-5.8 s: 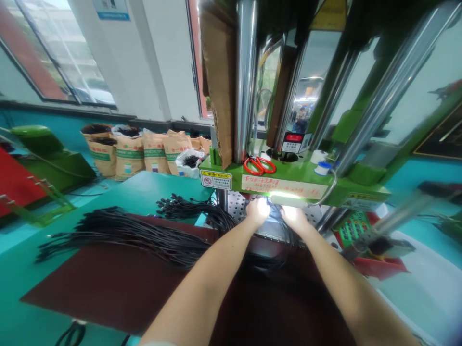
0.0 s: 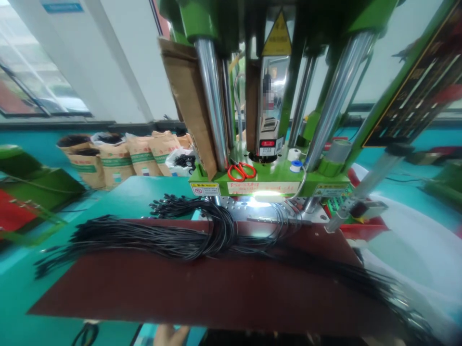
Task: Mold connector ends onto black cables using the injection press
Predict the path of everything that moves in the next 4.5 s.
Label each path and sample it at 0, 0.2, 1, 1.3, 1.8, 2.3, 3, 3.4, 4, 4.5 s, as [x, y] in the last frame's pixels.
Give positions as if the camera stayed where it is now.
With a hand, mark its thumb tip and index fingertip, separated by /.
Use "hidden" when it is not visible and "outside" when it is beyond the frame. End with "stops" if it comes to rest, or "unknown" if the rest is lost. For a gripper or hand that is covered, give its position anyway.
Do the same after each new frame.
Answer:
small bunch of black cables: hidden hidden hidden hidden [306, 261] [333, 250] [318, 237] [328, 267] [321, 300] [342, 299]
right hand: [356, 306]/[359, 290] [353, 315]/[359, 289] [357, 322]/[357, 314] [360, 327]/[354, 311] [373, 345]/[362, 315] [352, 341]/[329, 305] [332, 272]/[320, 262] [382, 253]/[369, 245] [380, 298]/[369, 296] [397, 277]/[371, 257]

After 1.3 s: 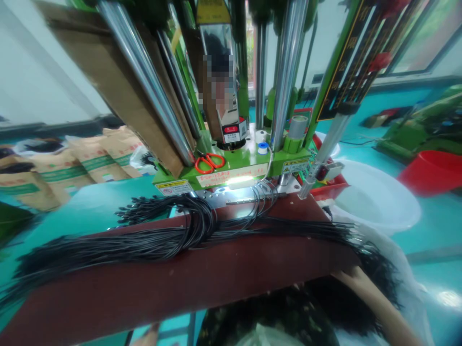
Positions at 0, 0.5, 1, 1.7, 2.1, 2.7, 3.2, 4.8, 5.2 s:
small bunch of black cables: hidden [283, 228] [302, 213] [289, 205] [299, 228] [297, 255] [311, 251] [300, 245] [298, 245]
right hand: [330, 266]/[326, 255] [339, 276]/[331, 257] [318, 281]/[300, 259] [301, 231]/[292, 225] [339, 205]/[329, 201] [340, 241]/[333, 242] [351, 222]/[332, 211] [312, 220]/[306, 221] [325, 216]/[308, 217]

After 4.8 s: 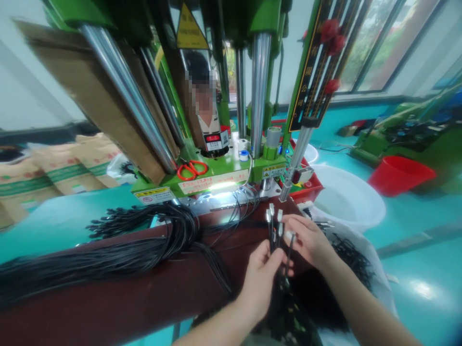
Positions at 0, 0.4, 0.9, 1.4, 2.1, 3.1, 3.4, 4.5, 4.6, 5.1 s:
metal connector fixture bar: [227, 207] [227, 207] [227, 207] [227, 207] [227, 207] [227, 207] [227, 207] [283, 216] [284, 217] [276, 212]
small bunch of black cables: [276, 242] [273, 242] [267, 254] [94, 339] [279, 250] [279, 259] [264, 246] [270, 272] stops
left hand: [283, 248]/[282, 254] [282, 248]/[275, 259] [269, 251]/[272, 251] [94, 312]/[132, 329] [295, 247]/[294, 246] [283, 228]/[288, 242] [267, 217]/[267, 224] [284, 233]/[279, 240] [287, 235]/[282, 241] [284, 233]/[279, 241]
right hand: [286, 219]/[282, 221] [296, 214]/[282, 216] [273, 226]/[277, 235] [294, 217]/[300, 222] [279, 221]/[278, 220] [261, 229]/[251, 221] [262, 204]/[254, 206] [293, 222]/[291, 238] [293, 222]/[286, 233] [286, 227]/[279, 224]

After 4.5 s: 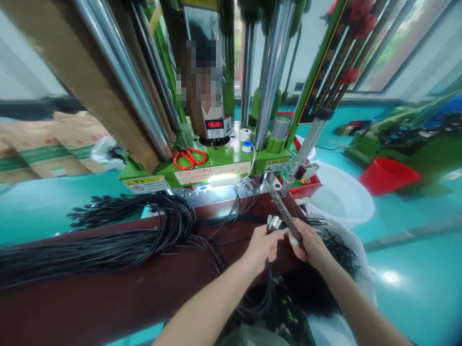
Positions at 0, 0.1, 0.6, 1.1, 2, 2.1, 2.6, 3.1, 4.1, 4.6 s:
metal connector fixture bar: [284, 212] [285, 213] [276, 208] [277, 209] [276, 213] [275, 214] [276, 213] [274, 216] [274, 220] [272, 220]
right hand: [295, 219]/[292, 235] [295, 219]/[287, 230] [288, 224]/[279, 220] [289, 223]/[281, 216] [289, 226]/[280, 219] [287, 227]/[279, 219] [289, 225]/[281, 218] [287, 227]/[278, 220] [287, 229]/[277, 222] [287, 232]/[277, 222]

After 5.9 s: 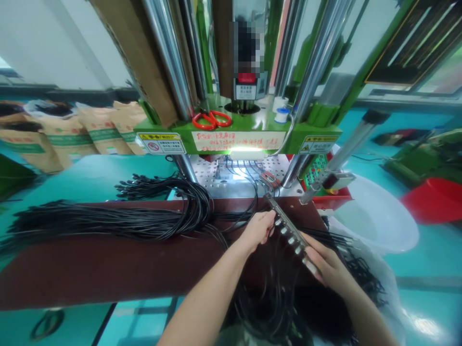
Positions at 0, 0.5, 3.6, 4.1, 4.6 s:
metal connector fixture bar: [291, 230] [301, 220] [258, 205] stops
small bunch of black cables: [254, 183] [254, 183] [254, 181] [260, 181] [265, 198]
small bunch of black cables: [280, 269] [296, 255] [275, 228] stops
left hand: [276, 209]/[270, 227] [273, 235]/[271, 241] [249, 170]/[248, 171] [251, 169]/[251, 170] [260, 175]/[261, 178]
right hand: [305, 245]/[295, 232] [319, 231]/[313, 220] unknown

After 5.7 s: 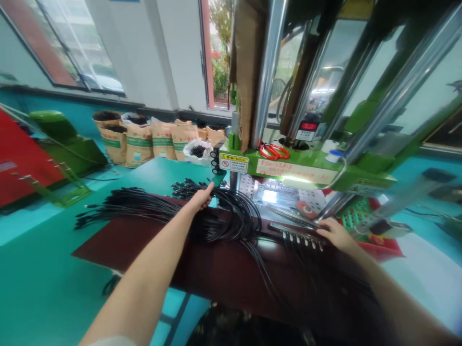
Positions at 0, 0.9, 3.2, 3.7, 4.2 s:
small bunch of black cables: [235, 204] [245, 205] hidden hidden hidden
small bunch of black cables: [303, 269] [303, 270] [300, 227] [298, 225] [292, 218]
left hand: [215, 183]/[210, 195] [319, 297]/[311, 289] [284, 199]/[285, 198] unknown
right hand: [318, 229]/[317, 227] [333, 234]/[325, 235] unknown

